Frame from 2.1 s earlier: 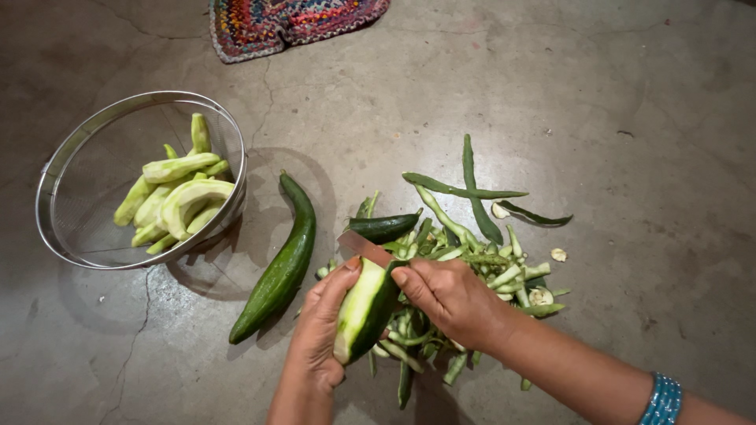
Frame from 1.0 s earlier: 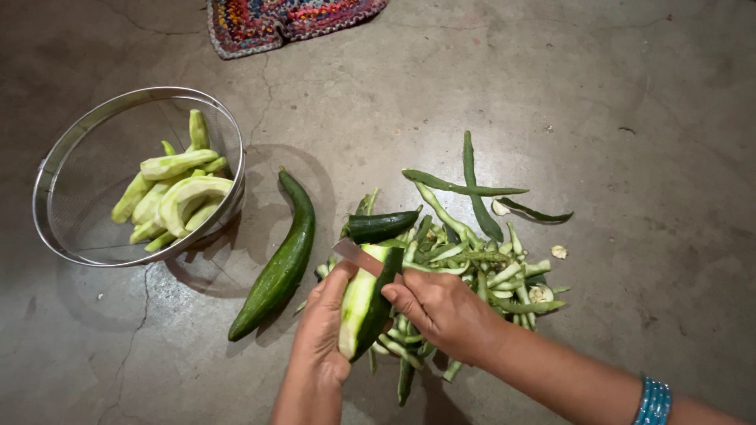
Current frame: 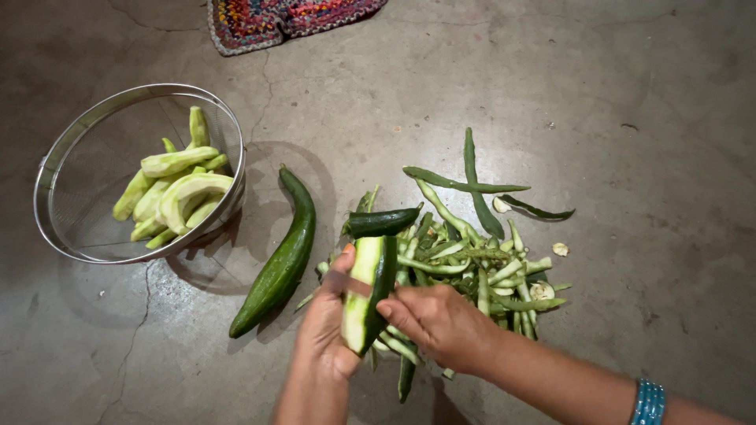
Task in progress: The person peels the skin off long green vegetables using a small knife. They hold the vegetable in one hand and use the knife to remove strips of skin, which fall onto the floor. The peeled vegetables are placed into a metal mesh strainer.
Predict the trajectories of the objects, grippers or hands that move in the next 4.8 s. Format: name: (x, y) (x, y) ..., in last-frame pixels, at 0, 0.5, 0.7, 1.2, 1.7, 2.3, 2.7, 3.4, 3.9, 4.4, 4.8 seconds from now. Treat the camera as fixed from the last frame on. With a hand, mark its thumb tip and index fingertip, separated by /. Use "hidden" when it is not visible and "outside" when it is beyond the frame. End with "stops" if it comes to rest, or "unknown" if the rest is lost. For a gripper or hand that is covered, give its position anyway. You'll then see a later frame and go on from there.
partly peeled green gourd piece: (369, 295) (369, 295) (365, 293) (360, 290) (358, 284) (357, 279) (363, 296) (368, 304) (371, 306) (369, 302) (369, 299)
small knife: (363, 290) (363, 296) (361, 304) (356, 312) (354, 325) (391, 236) (386, 226) (382, 235) (377, 245) (371, 254) (370, 260)
left hand: (351, 253)/(374, 259) (345, 250)/(375, 257) (344, 251)/(366, 257) (335, 254)/(358, 255) (326, 259)/(359, 260) (325, 245)/(351, 239) (353, 253)/(376, 237) (358, 259)/(377, 253) (360, 261)/(379, 255) (357, 256)/(377, 249) (351, 256)/(374, 256)
right hand: (384, 308)/(406, 321) (382, 317)/(405, 328) (382, 322)/(407, 332) (376, 339)/(376, 295) (378, 339)/(407, 338) (412, 252)/(417, 297) (399, 251)/(417, 271) (406, 257)/(406, 270) (402, 263)/(414, 285) (392, 280)/(415, 290) (389, 284)/(410, 298)

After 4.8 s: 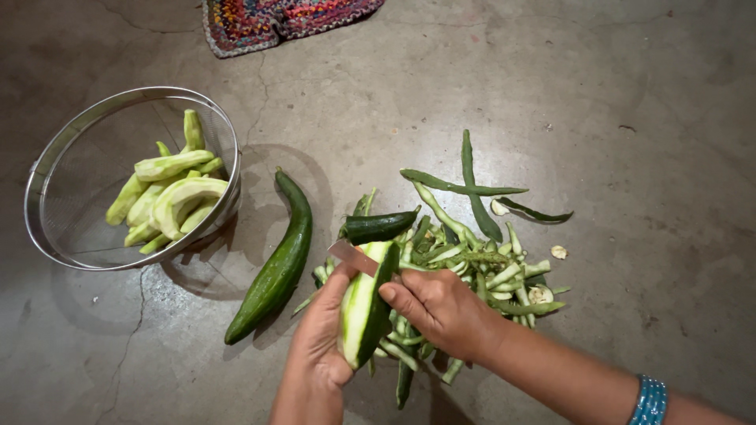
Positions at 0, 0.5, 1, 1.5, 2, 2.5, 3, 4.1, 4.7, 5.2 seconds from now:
partly peeled green gourd piece: (367, 303) (369, 302) (368, 300) (367, 296) (366, 297) (357, 286) (364, 284) (354, 290) (368, 301) (374, 302)
small knife: (367, 264) (365, 280) (365, 285) (361, 299) (357, 313) (350, 293) (352, 307) (392, 239) (391, 228) (393, 233)
left hand: (349, 261)/(372, 260) (349, 254)/(375, 264) (350, 252)/(381, 259) (347, 250)/(371, 255) (356, 258)/(366, 254) (349, 255)/(360, 253) (356, 251)/(364, 250) (336, 261)/(356, 255) (360, 269)/(378, 252) (369, 267)/(381, 251)
right hand: (387, 289)/(408, 303) (385, 295)/(411, 317) (385, 309)/(407, 321) (381, 316)/(407, 336) (380, 328)/(402, 337) (374, 316)/(387, 319) (374, 331)/(390, 321) (409, 256)/(413, 301) (410, 253)/(424, 281) (414, 253)/(419, 280)

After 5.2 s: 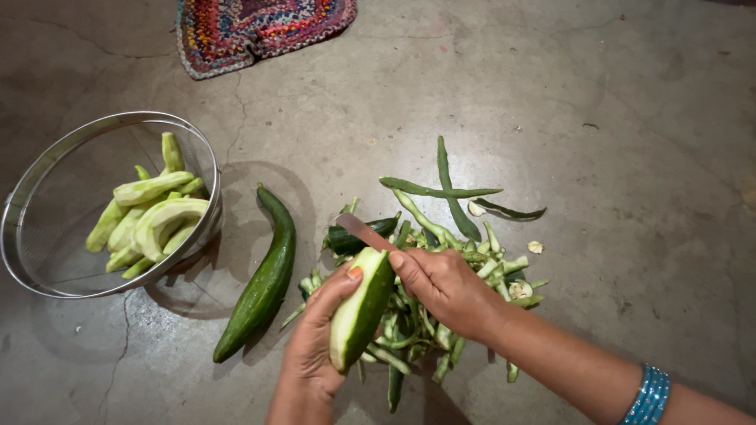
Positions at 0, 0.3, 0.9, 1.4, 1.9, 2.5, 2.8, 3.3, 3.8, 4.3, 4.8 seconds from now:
partly peeled green gourd piece: (360, 309) (366, 309) (368, 309) (368, 308) (368, 308) (368, 303) (367, 300) (367, 299) (365, 296) (359, 291) (348, 293)
small knife: (374, 240) (376, 244) (376, 250) (371, 267) (370, 270) (365, 284) (363, 294) (355, 320) (354, 328) (350, 337) (353, 340)
left hand: (352, 275)/(365, 258) (358, 275)/(372, 261) (360, 272)/(372, 265) (356, 279)/(366, 267) (355, 275)/(371, 275) (351, 263)/(374, 264) (352, 261)/(372, 262) (352, 264)/(364, 265) (348, 262)/(364, 267) (334, 260)/(360, 264) (313, 264)/(341, 262)
right hand: (395, 258)/(403, 284) (397, 265)/(404, 292) (395, 278)/(410, 296) (391, 286)/(405, 304) (387, 294)/(398, 313) (381, 309)/(399, 323) (381, 320)/(398, 330) (378, 331)/(395, 340) (372, 344)/(391, 350) (370, 352)/(400, 350) (379, 350)/(402, 366)

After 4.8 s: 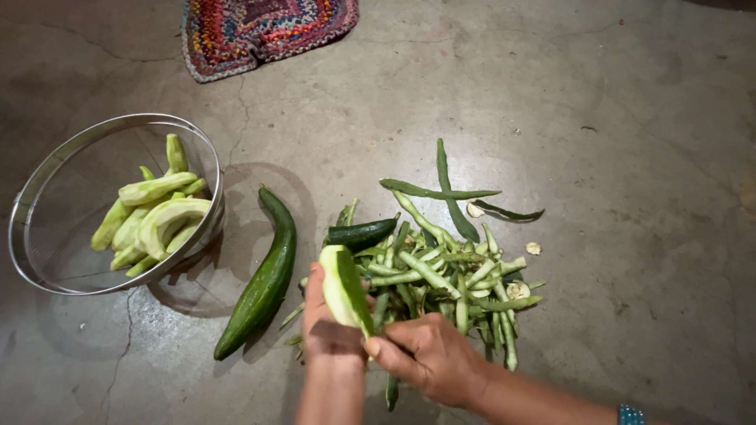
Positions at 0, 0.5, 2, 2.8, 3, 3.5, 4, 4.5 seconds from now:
partly peeled green gourd piece: (346, 290) (348, 300) (363, 323) (362, 325) (363, 329) (365, 321) (364, 314) (362, 311)
small knife: (351, 336) (385, 247) (370, 248) (368, 255) (367, 267) (366, 269) (358, 285) (356, 291)
left hand: (312, 262)/(340, 260) (323, 265)/(358, 262) (352, 281)/(370, 280) (349, 278)/(367, 278) (352, 280)/(368, 280) (352, 279)/(368, 275) (347, 265)/(367, 271) (345, 263)/(366, 268)
right hand: (376, 346)/(400, 362) (399, 264)/(404, 303) (388, 268)/(407, 290) (385, 282)/(406, 307) (388, 287)/(403, 308) (386, 293)/(403, 312) (379, 301)/(399, 322) (376, 316)/(394, 332)

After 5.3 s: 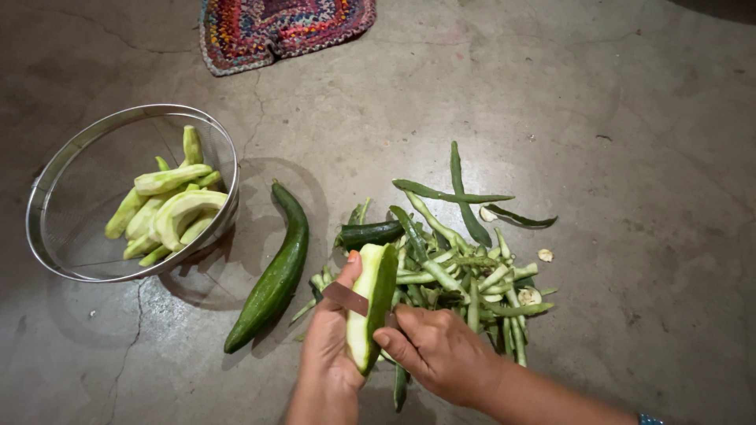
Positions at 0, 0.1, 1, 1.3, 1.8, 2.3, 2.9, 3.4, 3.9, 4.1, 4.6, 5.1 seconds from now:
partly peeled green gourd piece: (371, 307) (371, 307) (367, 297) (360, 287) (355, 287) (349, 287) (348, 300) (351, 306) (351, 315) (352, 316) stops
small knife: (361, 306) (358, 319) (355, 320) (352, 320) (360, 309) (361, 315) (376, 229) (365, 236) (362, 246) (364, 245) (364, 248) (360, 265)
left hand: (353, 258)/(372, 262) (352, 262)/(371, 264) (355, 263)/(371, 264) (343, 256)/(358, 256) (335, 262)/(351, 260) (328, 261)/(341, 257) (333, 265)/(360, 253) (340, 270)/(361, 262) (342, 274)/(358, 270) stops
right hand: (382, 335)/(406, 339) (381, 335)/(401, 345) (378, 336)/(390, 347) (375, 338)/(386, 326) (375, 337)/(397, 342) (380, 332)/(415, 350) (389, 259)/(412, 280) (387, 263)/(410, 281) (386, 272)/(404, 283) (388, 270)/(402, 284) (384, 276)/(397, 284) (383, 283)/(401, 299)

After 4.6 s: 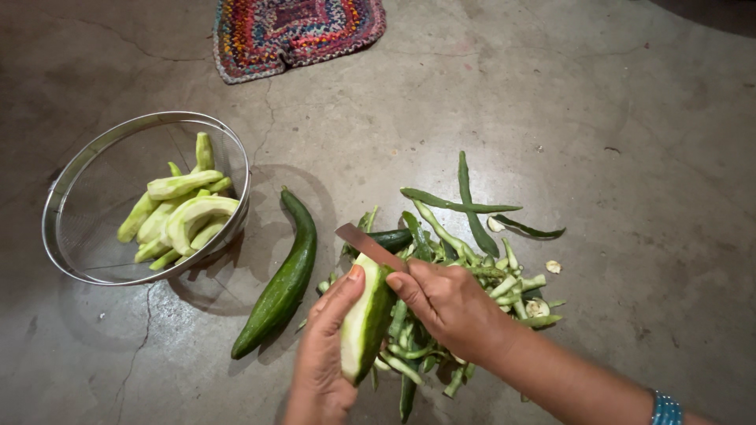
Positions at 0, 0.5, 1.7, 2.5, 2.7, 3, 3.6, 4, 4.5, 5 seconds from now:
partly peeled green gourd piece: (366, 319) (367, 319) (369, 314) (370, 310) (370, 308) (366, 305) (364, 297) (364, 298) (359, 309) (366, 316)
small knife: (376, 251) (371, 269) (362, 293) (361, 314) (357, 329) (358, 333) (360, 330) (356, 346) (385, 257) (379, 248)
left hand: (357, 277)/(371, 274) (356, 277)/(368, 272) (344, 265)/(373, 273) (344, 263)/(369, 270) (346, 264)/(368, 273) (339, 260)/(368, 269) (353, 269)/(365, 273) (352, 270)/(368, 272) (341, 275)/(362, 272) (356, 280)/(372, 269)
right hand: (395, 279)/(407, 288) (393, 286)/(410, 303) (384, 313)/(405, 330) (381, 336)/(400, 347) (378, 344)/(396, 348) (379, 360)/(394, 353) (374, 361)/(387, 335) (377, 361)/(408, 361) (405, 274)/(412, 311) (390, 277)/(417, 289)

